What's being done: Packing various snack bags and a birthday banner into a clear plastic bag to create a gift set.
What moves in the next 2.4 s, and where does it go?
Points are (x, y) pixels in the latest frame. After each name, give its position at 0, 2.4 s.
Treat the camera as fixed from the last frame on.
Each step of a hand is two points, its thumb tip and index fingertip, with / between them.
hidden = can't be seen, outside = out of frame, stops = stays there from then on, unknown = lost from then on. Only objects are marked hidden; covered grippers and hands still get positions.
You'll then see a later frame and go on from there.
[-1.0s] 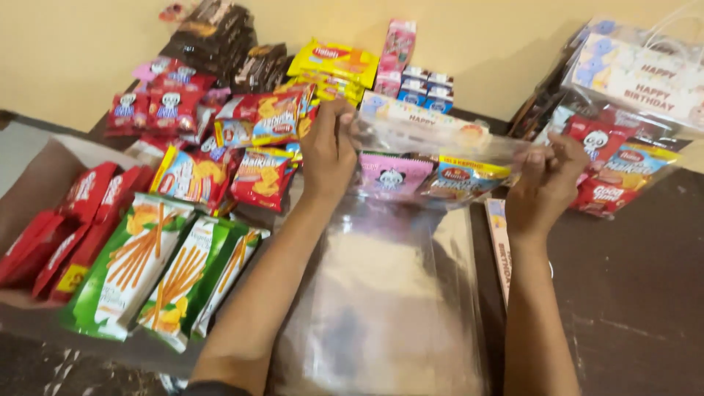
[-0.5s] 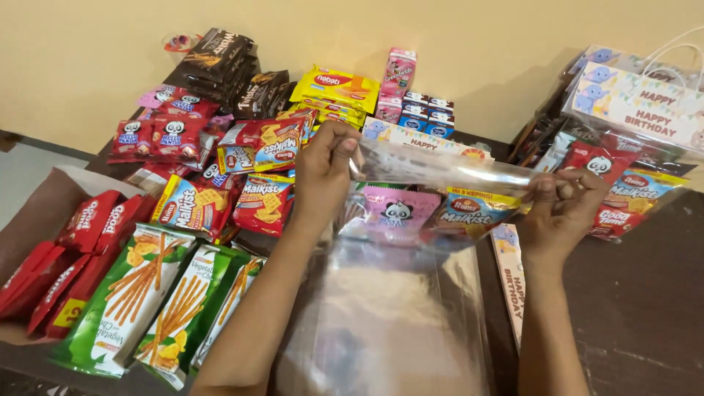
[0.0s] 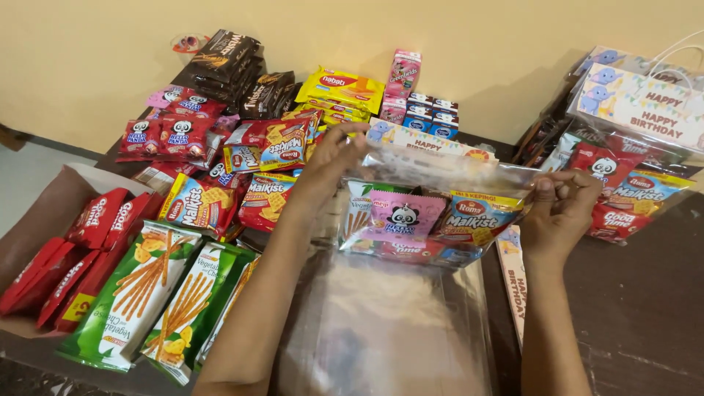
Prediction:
left hand: (362, 143)/(370, 129) (390, 165)/(394, 163)
right hand: (552, 179)/(560, 180) (659, 295)/outside

